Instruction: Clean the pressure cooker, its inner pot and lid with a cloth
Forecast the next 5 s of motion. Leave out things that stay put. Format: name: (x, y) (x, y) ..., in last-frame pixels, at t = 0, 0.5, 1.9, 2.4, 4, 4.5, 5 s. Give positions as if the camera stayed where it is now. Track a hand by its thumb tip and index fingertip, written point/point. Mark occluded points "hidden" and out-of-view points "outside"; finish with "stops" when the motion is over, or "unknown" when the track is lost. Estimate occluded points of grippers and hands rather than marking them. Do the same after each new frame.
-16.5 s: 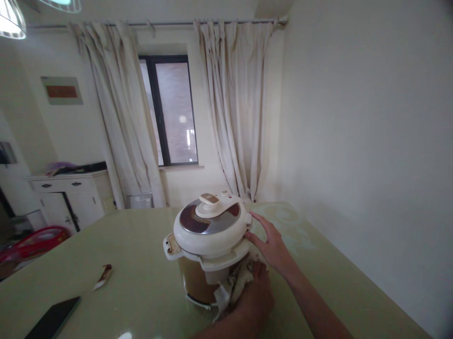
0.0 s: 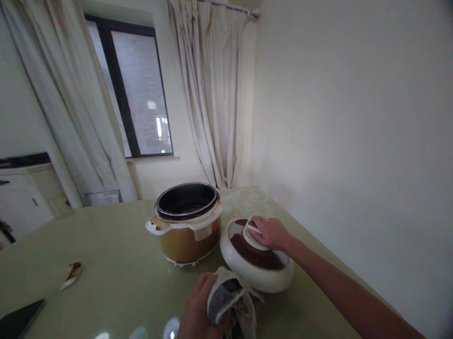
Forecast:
white and brown pressure cooker lid: (256, 254) (262, 261) (252, 250) (265, 262) (246, 255) (252, 253) (247, 251)
grey patterned cloth: (234, 303) hidden (265, 293) (252, 264) (288, 298) (260, 308) (284, 294)
right hand: (248, 230)/(252, 225) (251, 250)/(253, 240) (241, 226)/(250, 229) (250, 228)/(252, 235) (239, 230)/(241, 231) stops

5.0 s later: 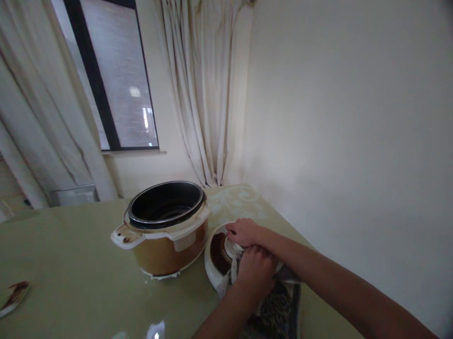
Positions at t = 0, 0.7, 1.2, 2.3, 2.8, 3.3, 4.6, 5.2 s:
white and brown pressure cooker lid: (235, 256) (240, 260) hidden (253, 273) (249, 280) (246, 275) (229, 266) (242, 275)
grey patterned cloth: (273, 303) (234, 318) (235, 312) (233, 302) (254, 279) (246, 282) (268, 268) (231, 243)
left hand: (270, 271)/(274, 258) (211, 310)/(228, 277) (213, 290)/(226, 263) (216, 290)/(231, 265) (247, 254)/(251, 235) (232, 256)/(233, 243) (263, 276)/(250, 232) (242, 253)/(248, 246)

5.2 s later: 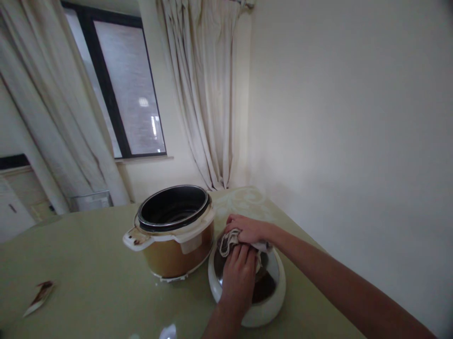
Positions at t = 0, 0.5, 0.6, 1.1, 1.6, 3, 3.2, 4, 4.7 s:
grey patterned cloth: (237, 245) (273, 237) (258, 234) (270, 237) (232, 242) (286, 270) (276, 260) (289, 265) (260, 241)
left hand: (249, 256)/(254, 249) (251, 256)/(255, 243) (251, 256)/(256, 243) (243, 256)/(247, 249) (239, 256)/(242, 252) (244, 258)/(240, 248) (243, 259)/(238, 248) (240, 258)/(243, 245) (242, 256)/(245, 246)
right hand: (237, 237)/(223, 239) (264, 234)/(256, 233) (253, 235)/(245, 233) (263, 236)/(258, 235) (228, 236)/(215, 237) (267, 248)/(258, 243) (260, 243)/(252, 242) (273, 251)/(266, 250) (242, 236)/(237, 239)

